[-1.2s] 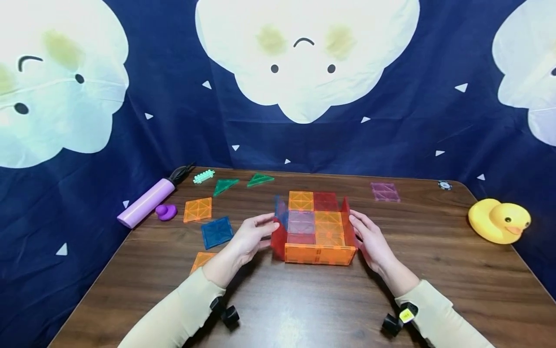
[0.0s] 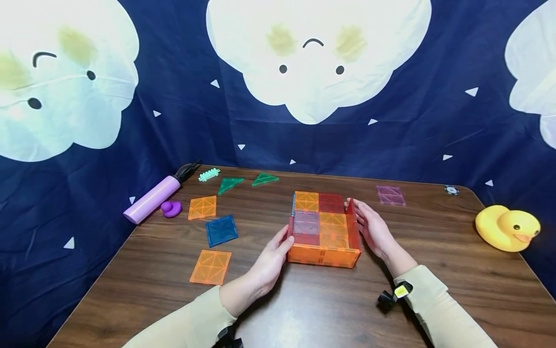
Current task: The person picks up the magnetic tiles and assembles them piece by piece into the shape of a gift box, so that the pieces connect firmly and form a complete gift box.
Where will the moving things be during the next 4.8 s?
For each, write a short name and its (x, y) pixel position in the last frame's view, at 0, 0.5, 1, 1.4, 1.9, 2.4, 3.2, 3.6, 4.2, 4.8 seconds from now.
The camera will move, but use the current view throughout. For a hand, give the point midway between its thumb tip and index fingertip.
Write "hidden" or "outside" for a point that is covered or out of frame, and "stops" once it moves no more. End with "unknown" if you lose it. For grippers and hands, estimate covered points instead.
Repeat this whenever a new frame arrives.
left hand: (284, 233) (273, 217) (264, 203) (268, 225) (274, 221) (275, 220) (276, 219) (278, 220) stops
right hand: (348, 202) (354, 214) (353, 236) (366, 207) (362, 224) (360, 236) (353, 225) (349, 223) (342, 224) (343, 226)

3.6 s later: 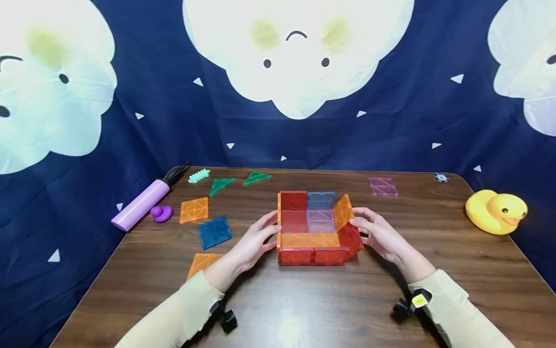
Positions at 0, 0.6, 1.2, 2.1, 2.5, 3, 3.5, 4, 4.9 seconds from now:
purple square magnetic tile: (382, 187) (382, 187) (382, 187) (380, 184) (381, 187) (363, 178) (319, 180) (293, 199) (293, 204)
right hand: (342, 217) (336, 218) (337, 220) (369, 188) (372, 192) (353, 181) (309, 186) (282, 205) (282, 205)

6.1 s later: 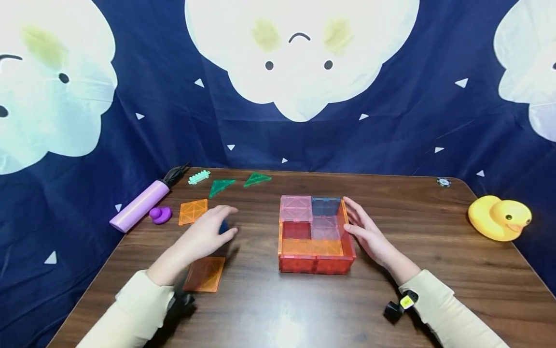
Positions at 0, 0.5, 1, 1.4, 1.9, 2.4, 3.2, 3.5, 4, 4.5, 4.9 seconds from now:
blue square magnetic tile: (222, 228) (219, 233) (236, 213) (307, 199) (337, 210) (335, 211) (330, 209) stops
orange square magnetic tile: (193, 212) (193, 212) (193, 212) (193, 212) (193, 212) (193, 212) (193, 212) (193, 212) (199, 209) (203, 207) (234, 201)
left hand: (230, 221) (215, 235) (234, 216) (304, 203) (334, 213) (333, 215) (252, 197) (208, 200) (193, 213) (198, 209) (233, 204)

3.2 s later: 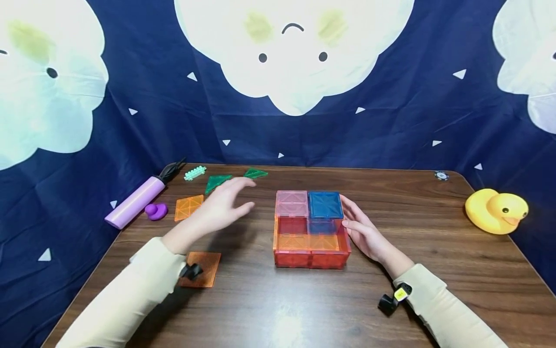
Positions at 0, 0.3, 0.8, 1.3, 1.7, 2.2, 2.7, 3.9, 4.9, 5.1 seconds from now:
orange square magnetic tile: (188, 207) (188, 207) (194, 206) (198, 203) (228, 197) (282, 227) (295, 233) (292, 228) stops
orange square magnetic tile: (202, 270) (202, 270) (202, 270) (202, 270) (202, 270) (202, 270) (202, 270) hidden (221, 257) (237, 250)
left hand: (247, 194) (203, 197) (189, 209) (193, 206) (227, 201) (284, 232) (296, 239) (233, 250) (224, 259) (243, 249)

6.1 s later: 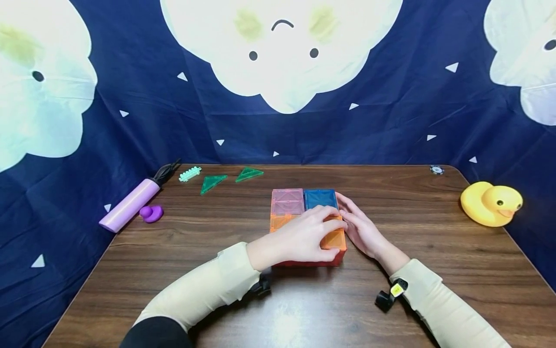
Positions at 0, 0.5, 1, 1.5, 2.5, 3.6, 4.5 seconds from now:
purple square magnetic tile: (288, 201) (288, 201) (288, 201) (287, 202) (305, 194) (315, 197) (328, 201)
blue square magnetic tile: (321, 199) (321, 199) (321, 199) (321, 203) (325, 218) (325, 226) (334, 233)
orange square magnetic tile: (280, 222) (280, 222) (280, 222) (284, 231) (272, 206) (280, 201) (296, 199)
orange square magnetic tile: (330, 235) (329, 235) (325, 232) (325, 232) (296, 233) (290, 231) (297, 233)
left hand: (336, 240) (334, 239) (267, 202) (270, 234) (256, 214) (260, 211) (262, 206)
right hand: (331, 201) (330, 202) (330, 199) (326, 194) (336, 225) (325, 200) (338, 206)

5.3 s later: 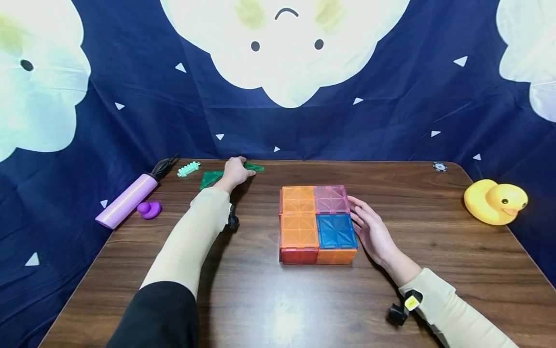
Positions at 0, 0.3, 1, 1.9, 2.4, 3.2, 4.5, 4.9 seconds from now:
green triangular magnetic tile: (252, 167) (252, 168) (262, 169) (300, 208) stops
green triangular magnetic tile: (210, 179) (210, 179) (210, 179) (210, 179) (210, 179) (210, 179) (219, 178) (249, 166)
left hand: (242, 165) (241, 167) (251, 167) (288, 208) (288, 203) (198, 170) (201, 174) (234, 162)

